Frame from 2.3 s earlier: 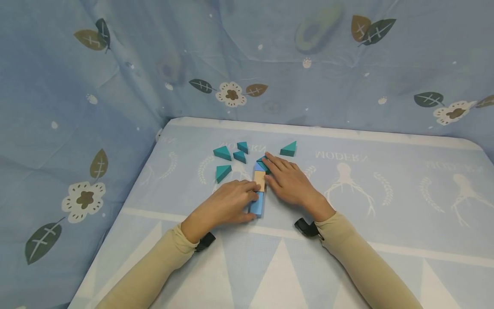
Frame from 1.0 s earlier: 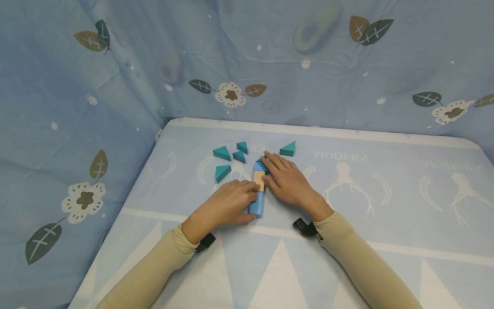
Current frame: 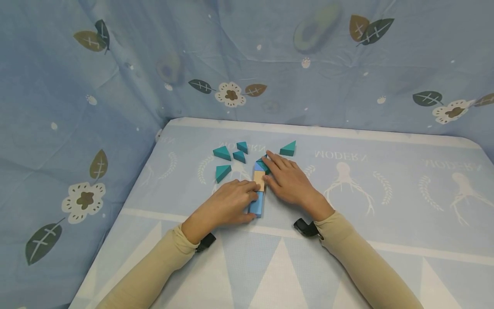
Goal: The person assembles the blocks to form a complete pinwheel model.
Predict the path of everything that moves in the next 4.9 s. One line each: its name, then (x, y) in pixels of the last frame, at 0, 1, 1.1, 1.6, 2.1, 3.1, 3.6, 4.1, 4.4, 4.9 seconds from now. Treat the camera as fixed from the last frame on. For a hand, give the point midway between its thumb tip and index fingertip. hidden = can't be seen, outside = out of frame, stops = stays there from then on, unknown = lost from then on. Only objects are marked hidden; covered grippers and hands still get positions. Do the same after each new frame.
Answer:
large teal triangular block: (289, 149) (288, 148) (288, 149) (287, 149) (286, 148) (285, 148) (284, 148) (283, 148) (283, 148) (279, 147)

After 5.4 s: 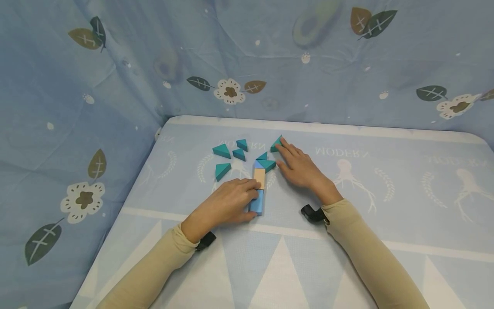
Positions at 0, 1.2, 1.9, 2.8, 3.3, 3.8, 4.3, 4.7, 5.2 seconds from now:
large teal triangular block: (276, 145) (274, 145) hidden (269, 146) stops

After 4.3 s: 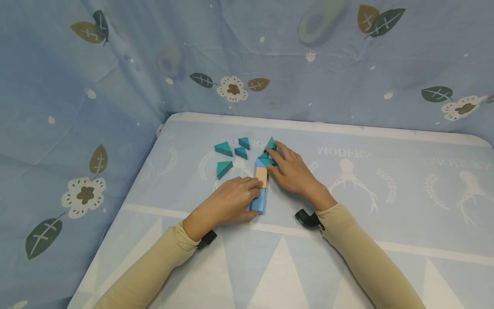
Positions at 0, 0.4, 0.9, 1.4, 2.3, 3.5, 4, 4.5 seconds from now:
large teal triangular block: (271, 144) (270, 144) (269, 145) (268, 145) (267, 145) (263, 146) stops

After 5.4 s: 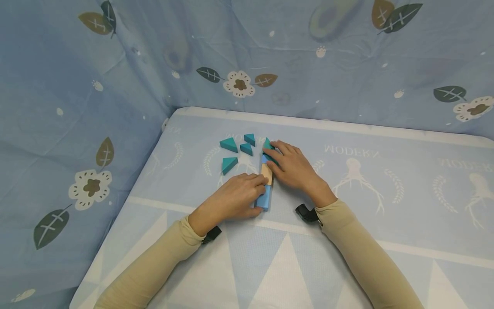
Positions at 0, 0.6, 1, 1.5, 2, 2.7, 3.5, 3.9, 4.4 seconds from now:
left hand: (261, 202) (261, 202) (261, 202) (261, 202) (261, 202) (261, 202) (264, 197) (245, 163) (244, 150)

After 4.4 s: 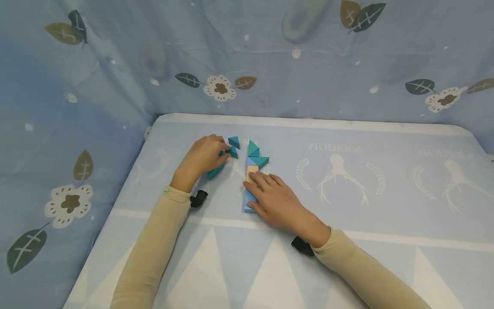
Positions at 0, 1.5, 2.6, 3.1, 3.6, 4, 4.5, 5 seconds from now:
small teal triangular block: (234, 152) (241, 152) (244, 151) stops
left hand: (227, 153) (238, 156) (240, 155) stops

